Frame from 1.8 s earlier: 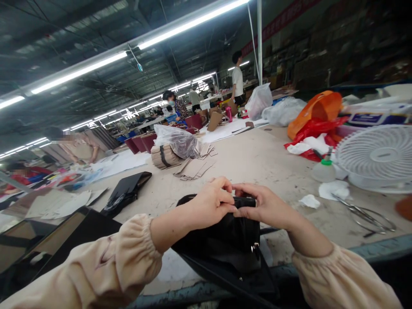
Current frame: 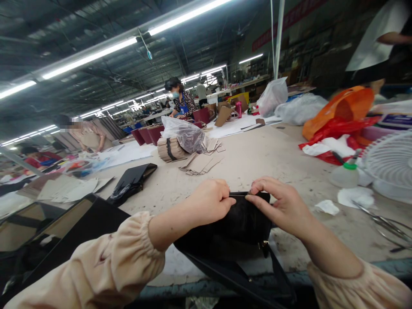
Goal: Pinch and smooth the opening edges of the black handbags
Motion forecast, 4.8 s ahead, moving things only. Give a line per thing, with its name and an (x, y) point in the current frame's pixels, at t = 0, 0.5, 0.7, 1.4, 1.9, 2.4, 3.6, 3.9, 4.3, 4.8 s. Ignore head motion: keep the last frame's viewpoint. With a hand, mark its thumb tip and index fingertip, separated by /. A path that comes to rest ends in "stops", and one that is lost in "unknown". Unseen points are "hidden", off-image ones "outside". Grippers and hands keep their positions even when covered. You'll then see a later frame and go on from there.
left hand: (236, 201)/(225, 212) (234, 200)/(227, 209) (233, 200)/(227, 208) (235, 198)/(226, 207) (234, 197)/(227, 204) (231, 203)/(219, 207) (224, 190)/(215, 197) (225, 190)/(215, 198) (224, 191)/(215, 200) (219, 192)/(212, 197)
right hand: (251, 197)/(254, 198) (250, 199)/(243, 187) (249, 201)/(242, 193) (248, 197)/(247, 202) (249, 198)/(245, 201) (244, 195)/(242, 202) (244, 194)/(245, 202) (243, 195)/(243, 201) (234, 194)/(236, 199) (238, 193)/(242, 202)

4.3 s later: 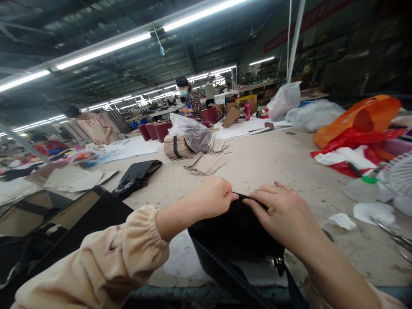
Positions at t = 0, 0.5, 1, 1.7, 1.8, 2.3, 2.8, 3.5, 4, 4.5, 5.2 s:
black handbag: (238, 247) (241, 246) (254, 248) (252, 249) (252, 249) (252, 249) (252, 249) (250, 248) (247, 244) stops
left hand: (238, 196)/(227, 204) (232, 196)/(223, 201) (245, 194)/(233, 200) (244, 205)/(233, 202) (240, 202)/(231, 201) (236, 191)/(229, 195) (237, 188)/(228, 194) (237, 191)/(229, 186) (230, 198)/(226, 188) (231, 192)/(226, 194) (232, 185)/(225, 190)
right hand: (249, 200)/(250, 205) (252, 199)/(256, 208) (266, 201)/(272, 212) (256, 199)/(258, 206) (255, 199)/(258, 206) (256, 200)/(259, 206) (255, 200)/(258, 206) (247, 194)/(250, 202) (247, 193)/(250, 201) (248, 195)/(250, 203) (246, 194)/(251, 205)

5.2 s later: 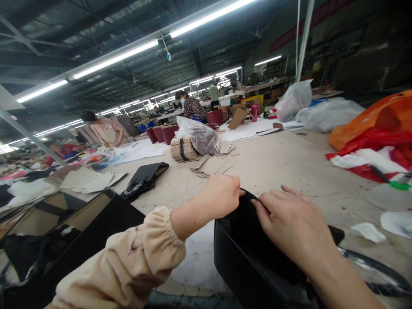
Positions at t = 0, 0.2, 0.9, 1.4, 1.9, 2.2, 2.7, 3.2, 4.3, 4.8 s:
black handbag: (261, 257) (260, 258) (262, 273) (268, 294) (267, 270) (265, 271) (269, 268) (272, 268) (279, 266) (268, 265)
left hand: (242, 190)/(234, 195) (243, 190)/(235, 194) (242, 194)/(238, 196) (240, 235)/(233, 215) (245, 204)/(239, 206) (246, 200)/(239, 203) (253, 198)/(247, 199) (257, 197)/(252, 200) (268, 212)/(259, 197) (252, 213)/(249, 193)
right hand: (258, 201)/(264, 212) (257, 200)/(265, 211) (249, 199)/(255, 210) (263, 215)/(269, 234) (260, 212)/(270, 231) (259, 212)/(271, 231) (264, 210)/(278, 229) (262, 208)/(283, 225) (276, 202)/(287, 217) (266, 203)/(276, 218)

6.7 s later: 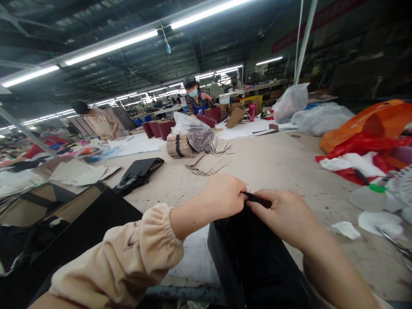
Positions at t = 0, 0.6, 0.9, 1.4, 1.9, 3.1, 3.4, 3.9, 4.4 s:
black handbag: (252, 259) (258, 257) (253, 257) (240, 259) (243, 259) (242, 258) (244, 257) (247, 256) (244, 254)
left hand: (244, 195)/(241, 200) (248, 210)/(242, 192) (228, 218)/(220, 210) (212, 213)/(203, 213) (215, 207)/(206, 212) (223, 209)/(204, 211) (232, 208)/(212, 209) (232, 200)/(219, 206) (235, 196)/(225, 204)
right hand: (252, 202)/(252, 208) (260, 198)/(260, 210) (257, 198)/(256, 210) (250, 200)/(250, 211) (253, 200)/(254, 212) (252, 199)/(253, 211) (252, 198)/(251, 210) (255, 198)/(255, 212) (249, 198)/(248, 208)

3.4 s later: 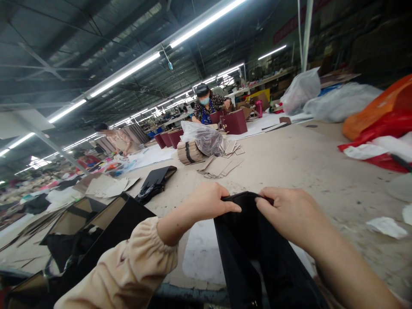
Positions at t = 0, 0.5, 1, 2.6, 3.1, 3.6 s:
black handbag: (259, 257) (263, 257) (259, 255) (267, 257) (257, 254) (251, 253)
left hand: (243, 208)/(223, 210) (242, 200)/(230, 208) (245, 196)/(236, 205) (248, 192)/(244, 196) (227, 188)/(225, 190) (220, 200)/(213, 201)
right hand: (263, 198)/(264, 210) (265, 197)/(268, 211) (259, 197)/(260, 207) (262, 221)/(268, 228) (302, 260)/(283, 225) (301, 235)/(291, 222)

